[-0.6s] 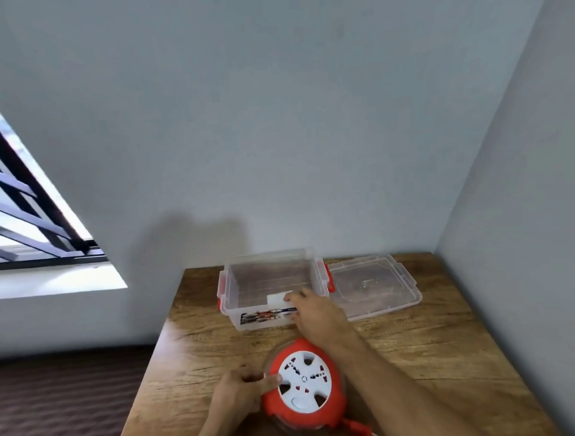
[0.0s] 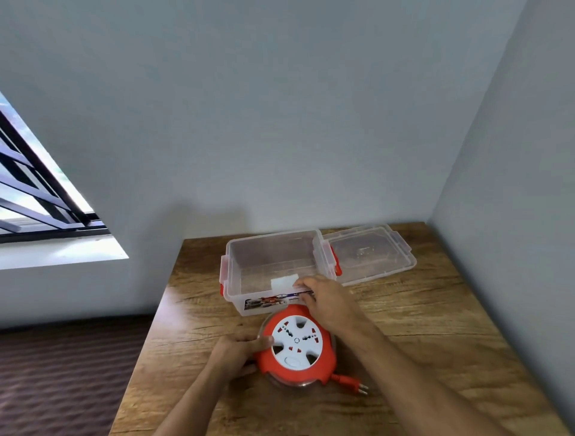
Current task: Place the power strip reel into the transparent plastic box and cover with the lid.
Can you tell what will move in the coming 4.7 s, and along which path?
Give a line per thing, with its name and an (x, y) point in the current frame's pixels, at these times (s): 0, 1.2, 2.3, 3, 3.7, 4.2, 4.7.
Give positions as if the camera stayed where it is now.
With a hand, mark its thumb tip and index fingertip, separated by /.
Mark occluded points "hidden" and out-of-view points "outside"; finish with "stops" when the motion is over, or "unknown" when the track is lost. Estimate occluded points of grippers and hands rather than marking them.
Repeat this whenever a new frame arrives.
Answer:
red and white power strip reel: (296, 345) (269, 245) (276, 279) stops
clear plastic box with red latches: (277, 271) (281, 284) (281, 284) (285, 275) (281, 277) (287, 286) (286, 285)
clear plastic lid: (367, 254) (367, 254) (367, 254) (367, 254) (361, 237) (284, 208) (284, 262)
left hand: (276, 342)/(269, 343) (242, 235)/(246, 247) (258, 267)/(251, 268) (240, 255)/(244, 256) (262, 259)/(259, 269) (241, 272)/(242, 269) (232, 259)/(229, 260)
right hand: (301, 291)/(294, 278) (284, 233)/(287, 219) (293, 273)/(297, 270) (331, 282)/(331, 279) (362, 251)/(366, 248) (348, 219)/(350, 209) (331, 263)/(341, 254)

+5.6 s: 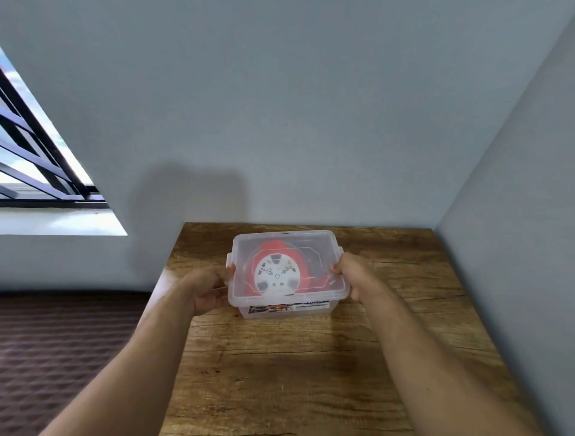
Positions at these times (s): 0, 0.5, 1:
right hand: (333, 274)/(326, 271) (332, 278)/(336, 274) (338, 269)/(344, 268)

